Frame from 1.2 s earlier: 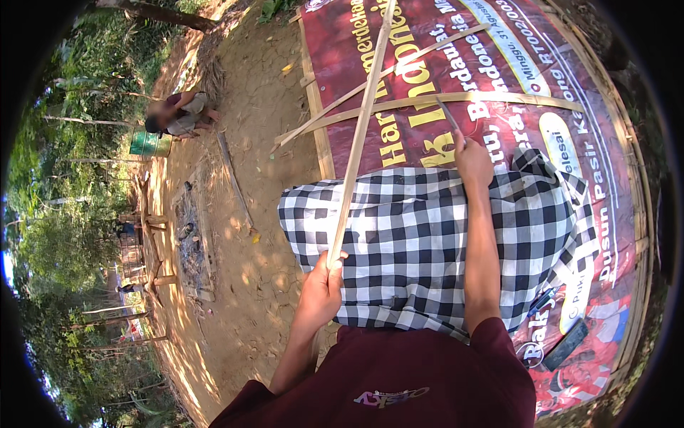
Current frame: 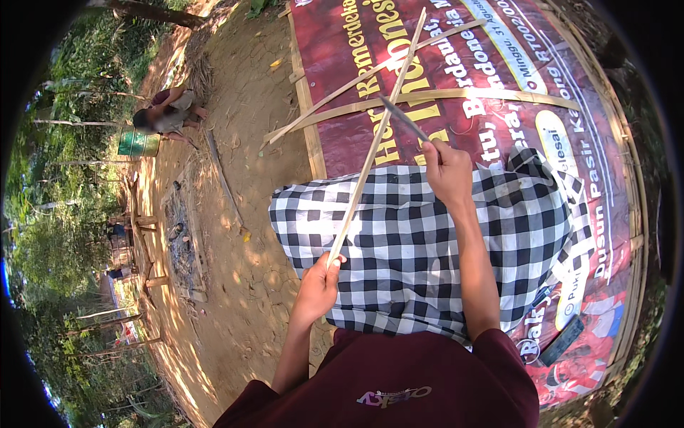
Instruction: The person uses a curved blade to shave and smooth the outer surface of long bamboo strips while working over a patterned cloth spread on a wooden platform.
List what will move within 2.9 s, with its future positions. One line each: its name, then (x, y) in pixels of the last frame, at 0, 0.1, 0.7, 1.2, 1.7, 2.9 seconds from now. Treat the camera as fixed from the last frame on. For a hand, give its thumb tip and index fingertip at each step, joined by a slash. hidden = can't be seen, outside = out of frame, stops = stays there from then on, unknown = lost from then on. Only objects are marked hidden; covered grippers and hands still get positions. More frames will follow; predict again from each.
long pale bamboo strip: (379, 133) (383, 128) (384, 145) (335, 181) (328, 205) (313, 224)
curved metal knife: (408, 124) (365, 167) (420, 120) (321, 222) (315, 249) (323, 251)
left hand: (338, 262)/(343, 262) (338, 258)/(342, 258) (342, 279)/(347, 281) (339, 240)/(342, 237) (338, 266)/(344, 251) (334, 265)/(331, 267)
right hand: (419, 148)/(431, 160) (385, 173)/(403, 177) (424, 135)/(428, 146) (340, 230)/(356, 219) (334, 249)/(355, 236) (341, 251)/(359, 239)

